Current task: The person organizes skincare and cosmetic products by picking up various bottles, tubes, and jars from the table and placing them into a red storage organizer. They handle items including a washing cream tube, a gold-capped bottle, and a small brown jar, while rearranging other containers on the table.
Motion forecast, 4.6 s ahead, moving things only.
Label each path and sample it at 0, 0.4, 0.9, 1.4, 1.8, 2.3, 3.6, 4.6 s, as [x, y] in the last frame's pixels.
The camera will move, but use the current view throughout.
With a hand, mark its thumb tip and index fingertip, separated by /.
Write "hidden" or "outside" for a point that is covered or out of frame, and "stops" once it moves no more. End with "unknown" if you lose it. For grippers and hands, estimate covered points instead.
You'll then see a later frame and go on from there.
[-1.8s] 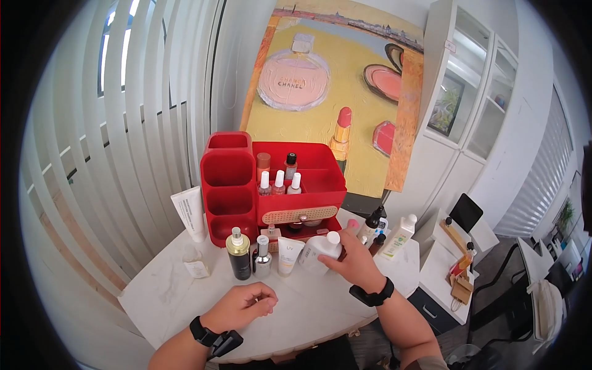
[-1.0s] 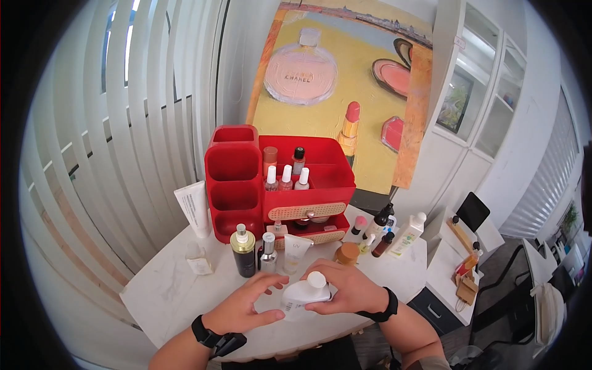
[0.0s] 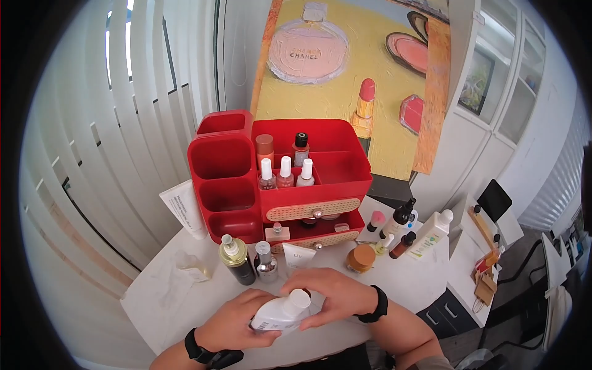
white plastic bottle with white cap: [280, 313] [281, 310] [282, 309] [281, 307] [276, 307] [276, 309] [271, 320] [352, 117]
left hand: [278, 337]/[281, 304] [278, 334]/[283, 297] [280, 334]/[278, 295] [279, 332]/[278, 297] [274, 331]/[270, 296] [273, 331]/[269, 295] [275, 336]/[276, 298] [273, 324]/[276, 321]
right hand: [298, 325]/[285, 293] [303, 311]/[300, 289] [302, 310]/[293, 283] [304, 309]/[310, 288] [351, 238]/[357, 230] [349, 261]/[359, 241] [284, 339]/[282, 305] [371, 114]/[399, 83]

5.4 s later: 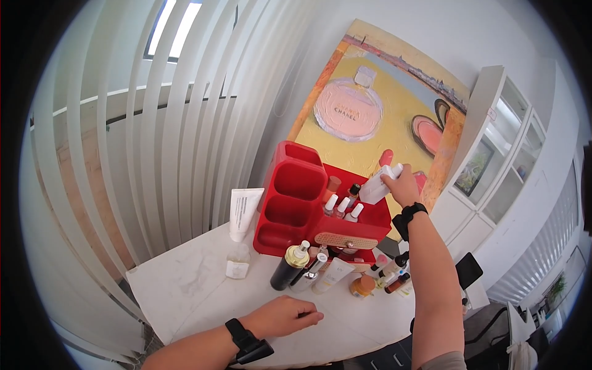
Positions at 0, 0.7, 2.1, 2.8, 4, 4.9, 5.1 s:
amber jar with copper lid: [362, 286] [362, 286] [362, 286] [359, 287] [309, 323] [310, 313] [308, 309]
left hand: [321, 318]/[313, 321] [320, 319]/[313, 321] [317, 317]/[313, 319] [316, 318]/[314, 319] [322, 324]/[320, 305] [320, 315]/[318, 291] [321, 318]/[313, 287]
right hand: [382, 176]/[401, 170] [374, 179]/[393, 168] [393, 178]/[405, 178] [363, 286]/[373, 276] [330, 328]/[326, 299] [325, 317]/[324, 283] [324, 315]/[328, 283]

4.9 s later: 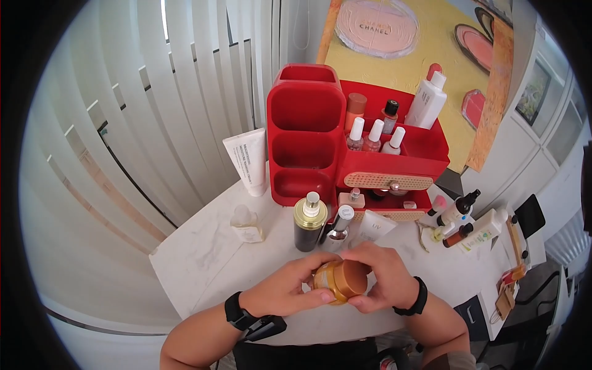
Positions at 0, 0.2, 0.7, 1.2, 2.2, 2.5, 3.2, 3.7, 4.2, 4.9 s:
left hand: [334, 299]/[340, 260] [335, 302]/[334, 255] [332, 304]/[335, 250] [333, 303]/[338, 249] [331, 299]/[332, 240] [333, 309]/[342, 247] [332, 300]/[338, 242] [325, 299]/[336, 247] [326, 301]/[342, 245] [332, 298]/[334, 244]
right hand: [342, 300]/[342, 255] [344, 295]/[349, 253] [339, 303]/[341, 256] [338, 299]/[353, 249] [340, 298]/[347, 245] [346, 306]/[353, 256] [343, 300]/[349, 251] [342, 296]/[352, 257] [344, 299]/[350, 257] [344, 296]/[352, 247]

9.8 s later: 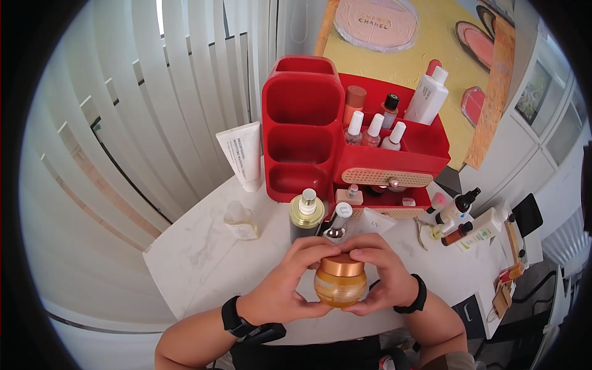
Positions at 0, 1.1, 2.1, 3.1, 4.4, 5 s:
right hand: [341, 307]/[348, 254] [341, 304]/[350, 252] [342, 302]/[352, 248] [344, 294]/[358, 246] [341, 308]/[349, 260] [342, 310]/[348, 265]

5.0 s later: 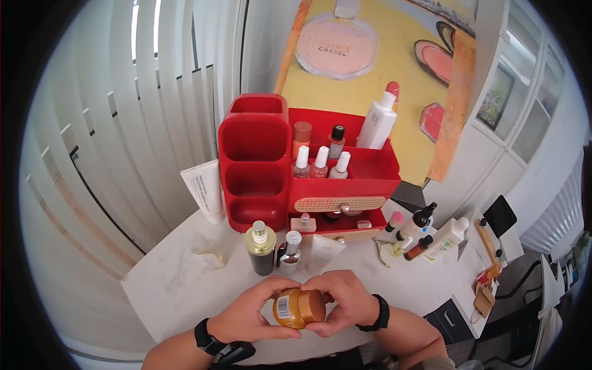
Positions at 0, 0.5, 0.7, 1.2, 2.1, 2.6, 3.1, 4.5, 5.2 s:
amber jar with copper lid: [299, 308] [358, 284] [408, 180] [364, 163] [359, 158] stops
left hand: [297, 338]/[297, 286] [296, 331]/[305, 305] [297, 329]/[306, 313] [296, 327]/[304, 313] [296, 327]/[302, 314] [285, 322]/[291, 316] unknown
right hand: [303, 328]/[301, 286] [361, 311]/[381, 258] [408, 190]/[424, 160] [363, 158]/[374, 148] [430, 159]/[432, 150] [434, 241]/[435, 237] unknown

